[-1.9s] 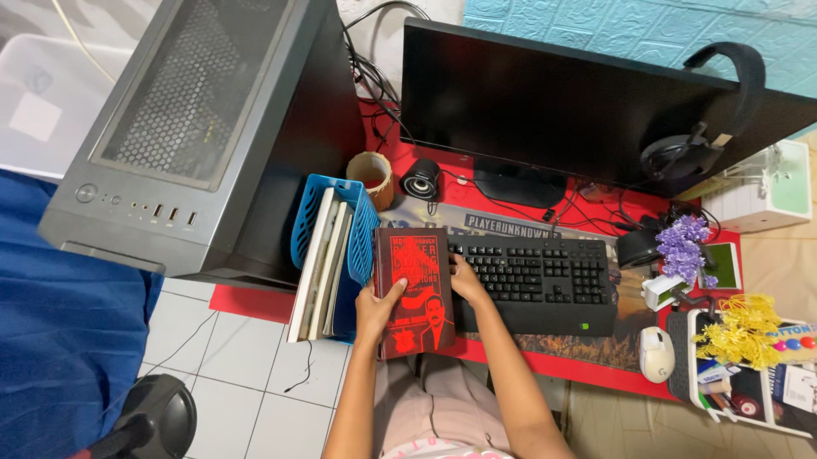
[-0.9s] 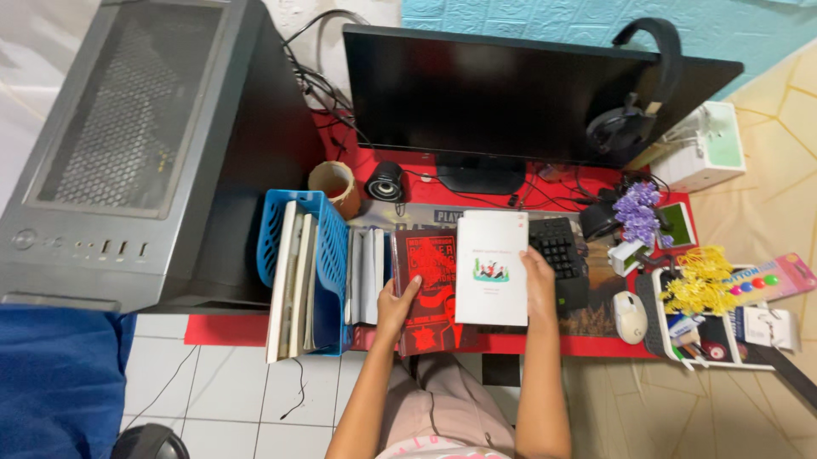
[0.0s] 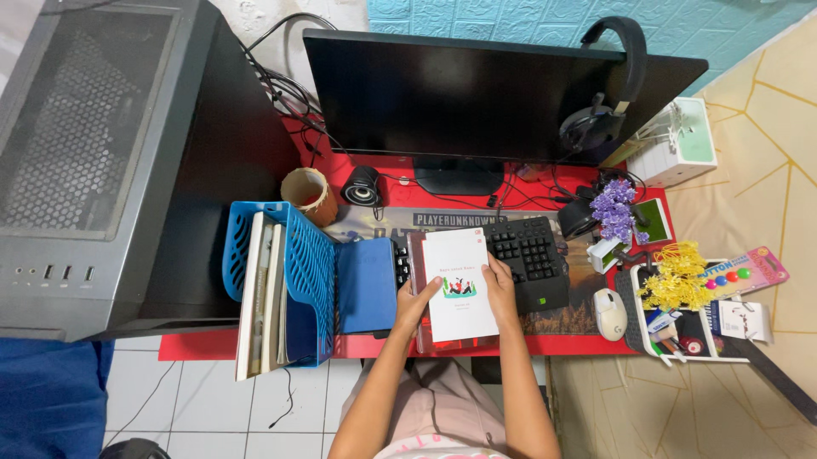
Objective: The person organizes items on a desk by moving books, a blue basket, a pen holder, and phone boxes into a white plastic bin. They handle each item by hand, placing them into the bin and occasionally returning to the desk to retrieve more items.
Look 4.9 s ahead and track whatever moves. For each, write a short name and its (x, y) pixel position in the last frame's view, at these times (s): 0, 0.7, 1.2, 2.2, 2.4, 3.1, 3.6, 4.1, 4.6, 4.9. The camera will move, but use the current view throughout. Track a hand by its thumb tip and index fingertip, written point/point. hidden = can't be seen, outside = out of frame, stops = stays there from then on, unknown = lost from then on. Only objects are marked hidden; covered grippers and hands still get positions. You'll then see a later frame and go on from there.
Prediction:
red and black book: (421, 283) (420, 274) (415, 265) (415, 265) (415, 265) (415, 265) (415, 265) (415, 265) (421, 260) (420, 258)
blue notebook: (366, 284) (366, 284) (364, 280) (345, 285) (343, 286) (371, 293) (455, 286) (464, 280) stops
left hand: (438, 281)/(434, 277) (430, 276)/(415, 273) (393, 286)/(390, 282) (371, 294)/(362, 281) (374, 294)/(348, 282) (388, 288)/(370, 281) (436, 287)/(425, 274) (432, 287)/(424, 277) (431, 288)/(411, 280) (428, 286)/(409, 281)
right hand: (484, 268)/(484, 254) (465, 260)/(472, 266) (460, 260)/(473, 261) (407, 278)/(417, 264) (386, 292)/(399, 274) (419, 287)/(428, 278) (483, 283)/(487, 275) (482, 282)/(486, 276) (475, 280)/(483, 283) (475, 276)/(481, 286)

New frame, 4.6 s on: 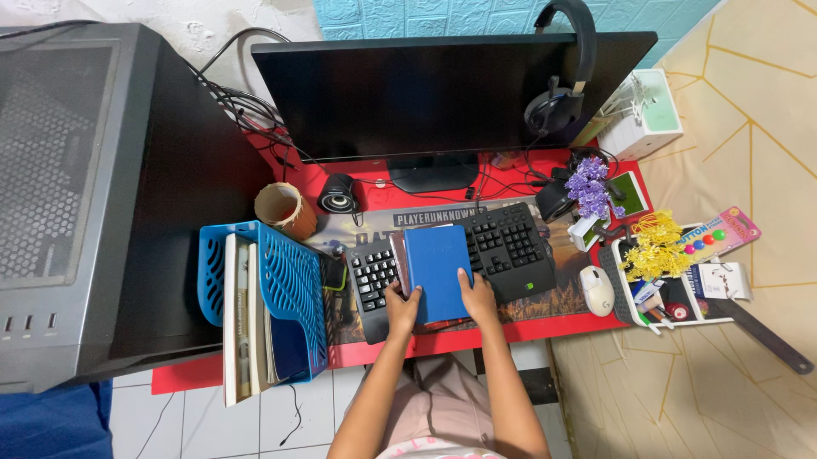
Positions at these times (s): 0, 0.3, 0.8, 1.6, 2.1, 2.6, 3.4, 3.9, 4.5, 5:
red and black book: (400, 261) (398, 260) (400, 260) (382, 274) (365, 304) (348, 358) outside outside hidden hidden
blue notebook: (439, 273) (437, 275) (436, 276) (432, 290) (423, 318) (416, 351) (398, 435) outside outside outside
left hand: (418, 286)/(397, 281) (415, 285)/(396, 282) (413, 279)/(398, 282) (416, 288)/(392, 282) (403, 311)/(393, 301) (394, 343)/(384, 329) (372, 432)/(362, 413) outside/(286, 444) outside outside/(158, 452)
right hand: (461, 272)/(470, 274) (460, 269)/(468, 277) (460, 271)/(460, 285) (460, 287)/(453, 282) (461, 312)/(452, 308) (448, 335)/(444, 339) (428, 410)/(428, 405) (349, 451)/(355, 444) outside (214, 452)/(235, 444)

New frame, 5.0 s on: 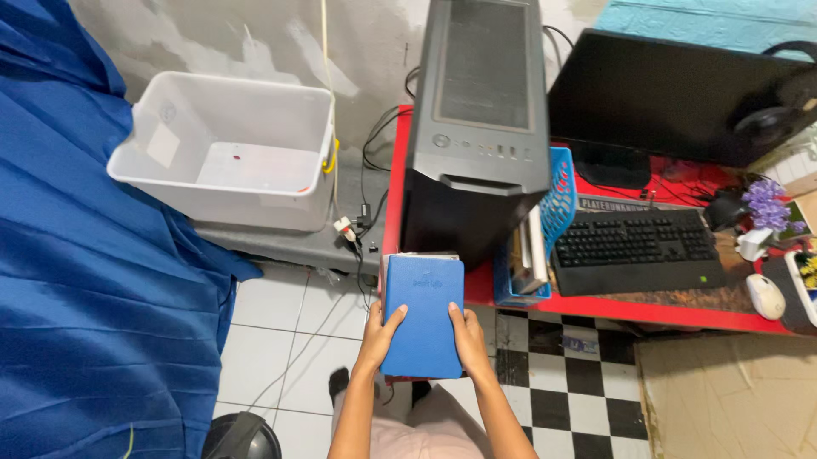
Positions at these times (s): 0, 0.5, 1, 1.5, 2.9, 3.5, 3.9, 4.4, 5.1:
blue notebook: (424, 316) (341, 291) (296, 267) (264, 202) (259, 193) (258, 200) (258, 201) (252, 189) (274, 171)
left hand: (402, 307)/(394, 301) (316, 276)/(313, 271) (265, 252)/(265, 248) (231, 186)/(232, 188) (250, 188)/(250, 190) (251, 192)/(245, 196) (252, 195)/(241, 199) (243, 177)/(233, 176) (217, 174)/(209, 167)
right hand: (454, 304)/(450, 313) (371, 283)/(365, 290) (323, 255)/(323, 269) (287, 185)/(293, 200) (270, 171)/(280, 194) (268, 181)/(277, 199) (265, 181)/(276, 196) (254, 165)/(273, 172) (255, 173)/(265, 163)

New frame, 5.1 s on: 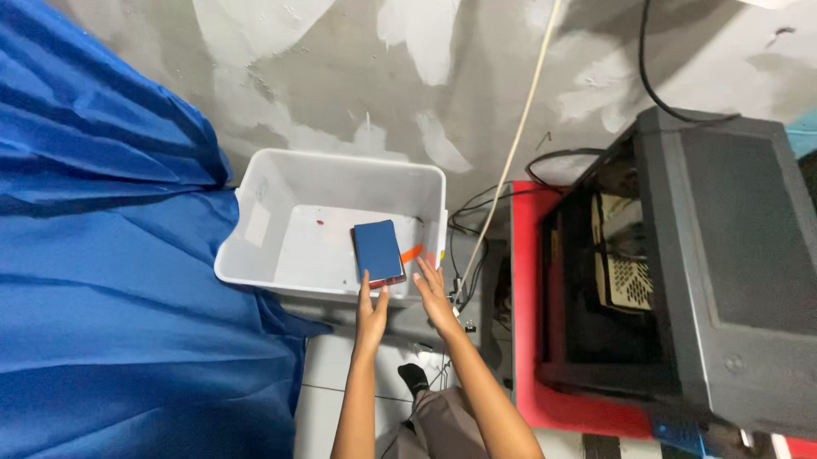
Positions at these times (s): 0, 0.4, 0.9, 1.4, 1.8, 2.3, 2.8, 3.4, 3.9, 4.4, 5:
blue plastic file basket: (683, 436) (683, 436) (683, 436) (683, 436) (683, 436) (683, 436) (683, 436) (728, 339) (720, 336) (727, 338) (710, 326)
Self-Portrait book with blonde woman on cover: hidden hidden hidden hidden hidden hidden (774, 366) (781, 365) (772, 353) (786, 357) (813, 353)
left hand: (385, 287)/(366, 271) (410, 332)/(396, 309) (439, 359)/(424, 332) (499, 389)/(479, 356) (609, 428)/(584, 389) outside/(705, 419) (771, 434)/(742, 393) (804, 445)/(784, 395) (751, 384)/(748, 366) (734, 362)/(739, 343) (758, 400)/(741, 365)
right hand: (417, 279)/(419, 261) (461, 332)/(461, 310) (488, 362)/(487, 336) (535, 393)/(535, 362) (625, 433)/(619, 396) outside/(738, 449) (775, 434)/(753, 409) (742, 364)/(745, 358) (747, 358)/(747, 341) (766, 364)/(759, 337) (791, 395)/(788, 385)

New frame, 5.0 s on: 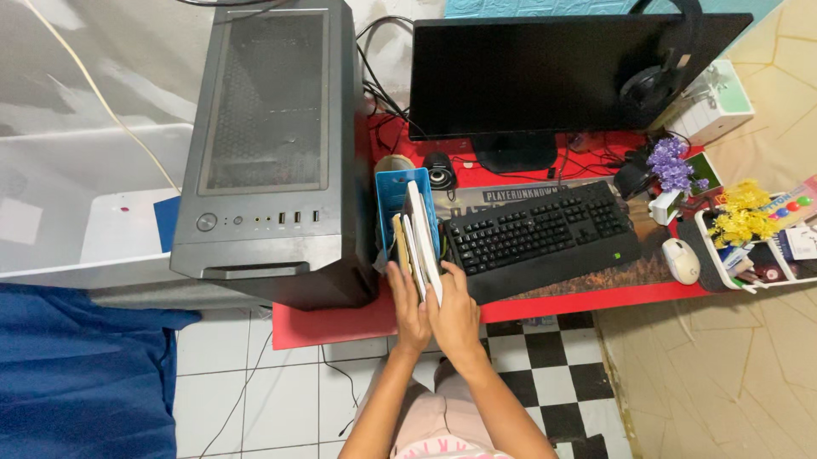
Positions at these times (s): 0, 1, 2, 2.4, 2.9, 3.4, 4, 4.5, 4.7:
Self-Portrait book with blonde woman on cover: (425, 242) (496, 283) (551, 329) (531, 316) (535, 323) (531, 316) (520, 281) (509, 251) (506, 250)
white Fashion Photography book: (410, 252) (410, 252) (410, 252) (410, 252) (418, 260) (434, 260) (416, 246) stops
left hand: (422, 299)/(404, 270) (429, 267)/(421, 232) (519, 319)/(516, 310) (501, 313)/(496, 306) (503, 315)/(497, 310) (503, 308)/(482, 312) (491, 271)/(485, 270) (480, 246)/(475, 249) (476, 243)/(474, 246)
right hand: (431, 288)/(439, 279) (562, 302)/(558, 288) (588, 261)/(589, 245) (427, 331)/(445, 280) (413, 307)/(426, 269) (427, 308)/(439, 274) (560, 255)/(577, 251) (549, 236)/(547, 243) (545, 233)/(544, 237)

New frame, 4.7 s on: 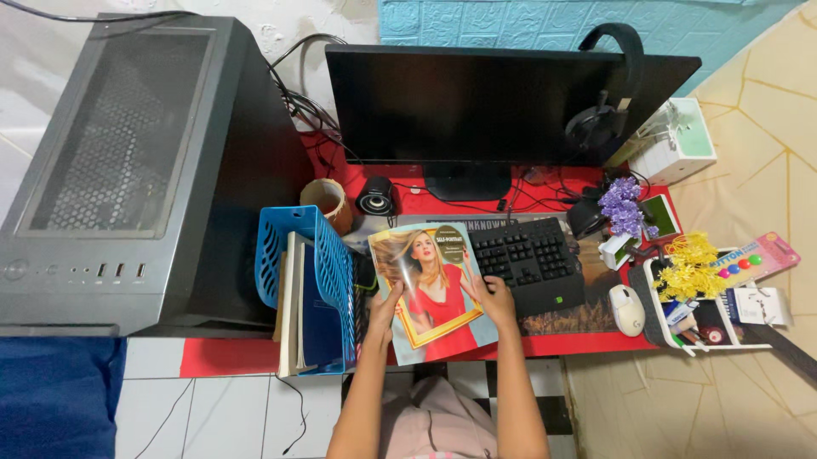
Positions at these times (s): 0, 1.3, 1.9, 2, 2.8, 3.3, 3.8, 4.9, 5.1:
white Fashion Photography book: (291, 302) (291, 302) (291, 302) (291, 302) (323, 309) (340, 306) (338, 311) (413, 381) (440, 379)
left hand: (401, 283)/(402, 284) (407, 288)/(386, 278) (378, 316)/(378, 308) (347, 332)/(348, 325) (284, 362)/(311, 347) (311, 360)/(313, 342) (332, 368)/(313, 344) (320, 358)/(323, 342) (319, 353)/(321, 341)
right hand: (477, 275)/(480, 277) (487, 285)/(507, 281) (434, 284)/(432, 277) (407, 297)/(403, 292) (324, 359)/(342, 325) (341, 353)/(355, 325) (351, 354)/(368, 332) (507, 429)/(511, 403) (550, 435)/(550, 402)

